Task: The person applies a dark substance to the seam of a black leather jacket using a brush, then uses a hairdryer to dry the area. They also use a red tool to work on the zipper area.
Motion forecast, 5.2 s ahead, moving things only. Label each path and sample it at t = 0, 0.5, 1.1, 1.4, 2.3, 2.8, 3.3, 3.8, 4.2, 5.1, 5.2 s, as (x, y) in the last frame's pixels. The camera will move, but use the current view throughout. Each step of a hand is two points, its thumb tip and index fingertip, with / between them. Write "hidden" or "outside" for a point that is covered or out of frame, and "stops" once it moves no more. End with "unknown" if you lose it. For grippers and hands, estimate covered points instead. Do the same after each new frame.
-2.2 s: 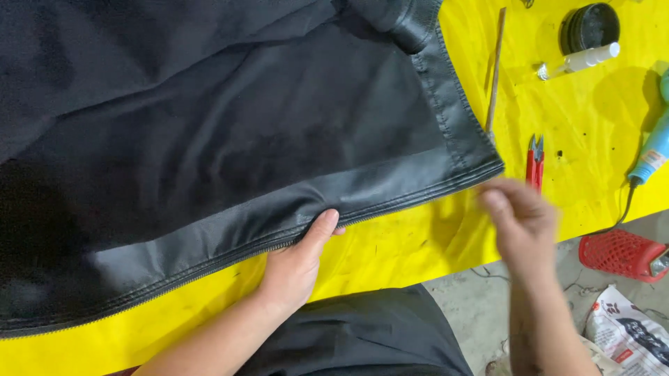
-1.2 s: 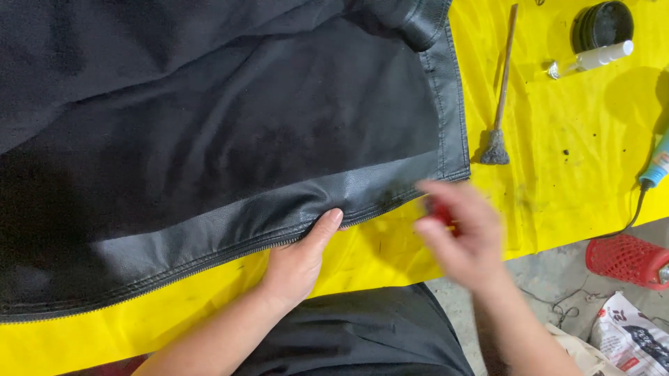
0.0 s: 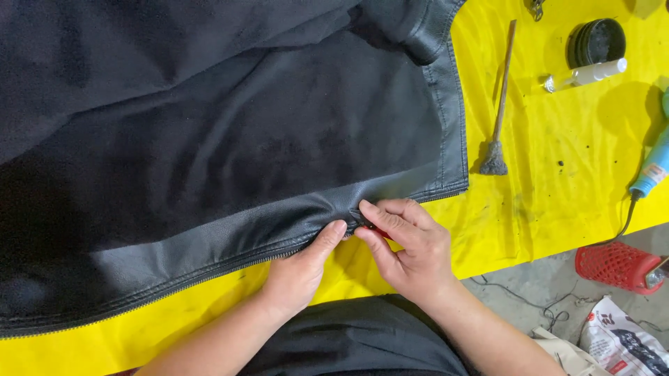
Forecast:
black leather jacket: (230, 134) (226, 130) (224, 131) (223, 128) (225, 131) (225, 130) (232, 119) (220, 72) stops
red thread snips: (376, 229) (382, 232) (380, 232) (379, 232) (382, 231) (383, 228) (436, 191) (477, 215) (561, 164) (554, 173) (554, 173)
long-handled dauber brush: (503, 101) (503, 101) (503, 101) (503, 101) (503, 101) (503, 101) (503, 101) (503, 101) (503, 101) (503, 101) (520, 73)
left hand: (345, 224)/(341, 197) (348, 225)/(341, 198) (346, 226)/(344, 199) (346, 224)/(342, 196) (347, 224)/(345, 201) (321, 217)/(339, 208) (117, 284)/(159, 234) outside (124, 290)/(74, 275) (269, 260)/(260, 230) (271, 260)/(262, 229)
right hand: (357, 231)/(361, 207) (360, 236)/(366, 204) (356, 237)/(361, 205) (357, 233)/(360, 206) (359, 234)/(362, 206) (353, 245)/(369, 195) (432, 192)/(423, 172) (446, 209)/(471, 191) (544, 156)/(578, 144) (574, 124)/(568, 125) (517, 128)/(529, 121)

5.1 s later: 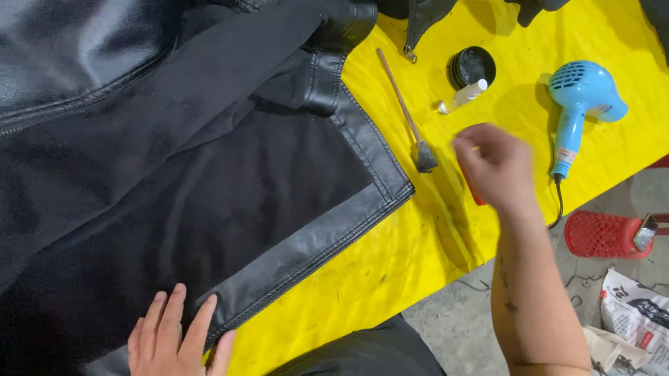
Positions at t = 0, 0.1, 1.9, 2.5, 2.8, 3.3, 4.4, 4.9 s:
black leather jacket: (172, 151) (172, 151) (172, 151) (173, 169) (167, 162) (148, 178) (135, 177) (135, 177)
long-handled dauber brush: (406, 112) (407, 108) (475, 124) (285, 158) (289, 148) (390, 130) (265, 268) (267, 258)
left hand: (227, 328)/(212, 301) (229, 328)/(213, 299) (195, 332)/(184, 285) (209, 197)/(161, 149) (202, 213)/(166, 167) (172, 317)/(150, 274) (202, 297)/(187, 254) (200, 297)/(187, 255)
right hand: (456, 141)/(455, 142) (417, 154)/(429, 144) (453, 144)/(457, 127) (264, 167)/(260, 136) (263, 143)/(260, 123) (330, 125)/(315, 123) (217, 283)/(227, 274) (223, 274)/(230, 264)

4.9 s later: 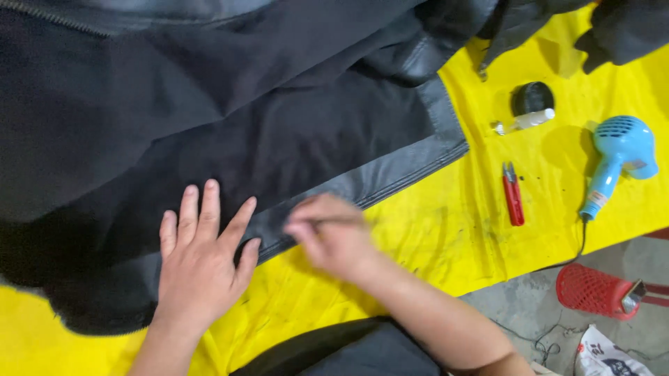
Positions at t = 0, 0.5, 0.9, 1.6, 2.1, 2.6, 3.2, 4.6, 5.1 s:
long-handled dauber brush: (329, 220) (355, 198) (392, 200) (432, 176) (397, 199) (373, 215) (361, 226) (391, 186) (351, 220)
right hand: (291, 224)/(296, 218) (315, 207)/(320, 202) (337, 202)/(341, 197) (371, 177)/(373, 174) (344, 201)/(346, 196) (316, 222)/(323, 212) (306, 228)/(313, 219) (329, 193)/(335, 186) (290, 231)/(290, 220)

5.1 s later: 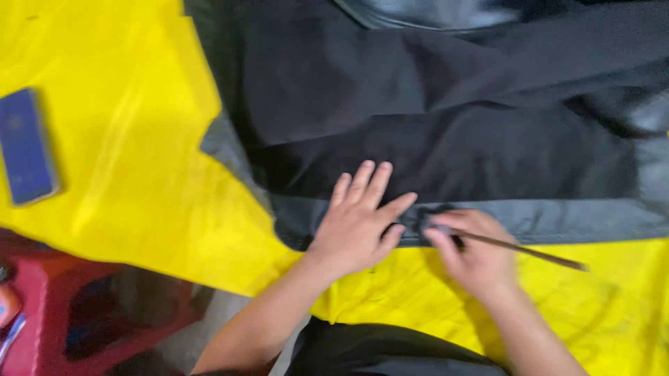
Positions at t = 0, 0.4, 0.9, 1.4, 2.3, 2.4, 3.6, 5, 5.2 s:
long-handled dauber brush: (504, 244) (553, 250) (560, 240) (550, 241) (545, 246) (552, 249) (627, 250) (472, 238) (518, 228)
left hand: (399, 228)/(413, 197) (364, 258)/(370, 240) (69, 194)/outside (57, 183)/outside (59, 183)/(12, 179) (57, 181)/(15, 177) (162, 222)/(70, 223) (386, 213)/(396, 184) (383, 212)/(393, 183)
right hand: (433, 229)/(439, 219) (461, 230)/(468, 221) (471, 226)/(478, 218) (466, 229)/(474, 220) (467, 231)/(475, 224) (479, 233)/(487, 225) (519, 229)/(527, 222) (472, 244)/(458, 223) (515, 229)/(506, 221)

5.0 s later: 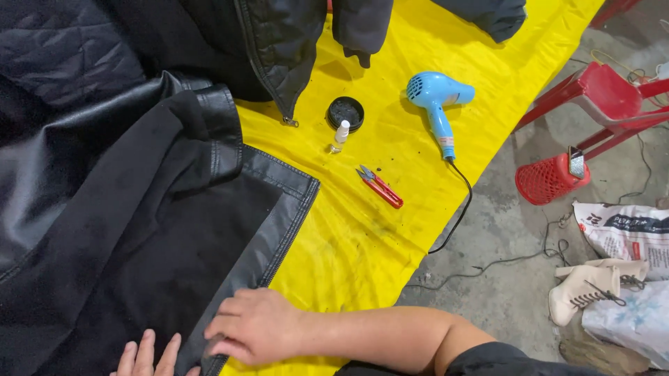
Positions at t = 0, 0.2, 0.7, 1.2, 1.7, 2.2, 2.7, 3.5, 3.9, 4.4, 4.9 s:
black leather jacket: (120, 235) (120, 235) (120, 235) (120, 235) (120, 235) (120, 235) (120, 235) (120, 235) (120, 235) (105, 260) (91, 237)
long-handled dauber brush: (217, 338) (238, 291) (225, 321) (220, 321) (262, 262) (296, 210) (304, 213) (315, 201) (319, 192) (325, 199) (299, 221)
left hand: (193, 366)/(175, 338) (195, 365)/(174, 338) (193, 363)/(174, 339) (197, 357)/(180, 333) (202, 363)/(184, 327) (213, 357)/(189, 324) (211, 360)/(189, 325) outside/(145, 345) outside outside/(12, 365) (110, 316)/(77, 267)
right hand: (211, 352)/(205, 337) (229, 301)/(233, 291) (218, 332)/(216, 317) (216, 327)/(213, 314) (229, 282)/(232, 277) (258, 234)/(259, 228) (259, 237)/(263, 232) (270, 224)/(274, 216) (274, 222)/(278, 213) (289, 209)/(294, 215) (251, 208)/(237, 191)

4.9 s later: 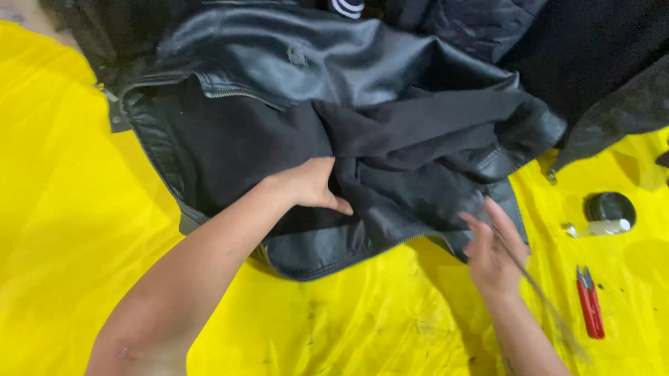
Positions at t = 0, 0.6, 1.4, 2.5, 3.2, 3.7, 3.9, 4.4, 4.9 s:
black leather jacket: (329, 136) (329, 139) (319, 175) (335, 180) (330, 154) (354, 142) (356, 144) (352, 151) (357, 159)
long-handled dauber brush: (523, 272) (476, 196) (453, 267) (404, 281) (466, 227) (497, 185) (434, 239) (474, 239) (467, 295)
left hand: (356, 209)/(350, 158) (354, 214)/(345, 163) (291, 313)/(280, 263) (247, 314)/(240, 301) (319, 199)/(282, 118) (369, 177)/(326, 118) (376, 176)/(333, 118) (349, 319)/(350, 265) (329, 331)/(320, 314)
right hand: (488, 224)/(487, 201) (446, 172)/(463, 143) (425, 251)/(448, 213) (361, 266)/(359, 249) (444, 218)/(483, 188) (475, 182)/(507, 155) (419, 228)/(439, 195) (449, 234)/(473, 199) (415, 276)/(404, 259)

